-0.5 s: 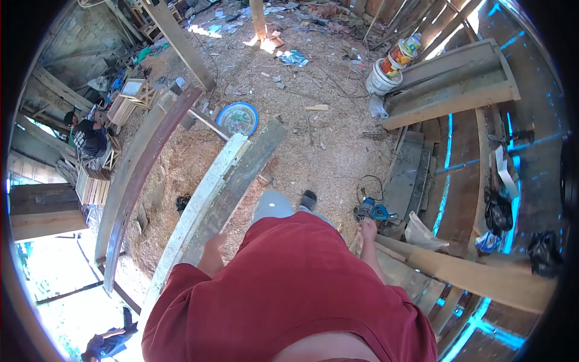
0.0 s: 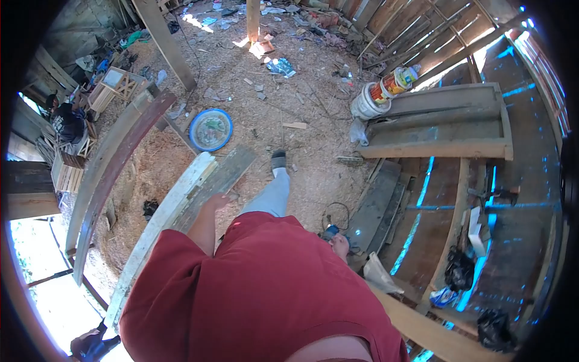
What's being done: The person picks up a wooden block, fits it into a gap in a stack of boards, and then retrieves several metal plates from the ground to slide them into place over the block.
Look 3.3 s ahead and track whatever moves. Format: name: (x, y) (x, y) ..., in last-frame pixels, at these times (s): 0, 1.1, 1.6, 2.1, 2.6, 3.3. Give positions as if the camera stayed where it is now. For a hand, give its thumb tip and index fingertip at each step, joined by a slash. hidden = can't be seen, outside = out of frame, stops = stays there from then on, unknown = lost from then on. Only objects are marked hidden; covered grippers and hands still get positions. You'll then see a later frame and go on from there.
left hand: (231, 198)/(227, 197) (249, 128)/(247, 134) (273, 119)/(273, 126) (244, 99)/(244, 106) (231, 95)/(232, 99) (217, 82)/(217, 83)
right hand: (335, 236)/(335, 232) (351, 103)/(348, 104) (326, 50)/(325, 50) (244, 34)/(243, 35) (204, 51)/(203, 53) (210, 87)/(209, 88)

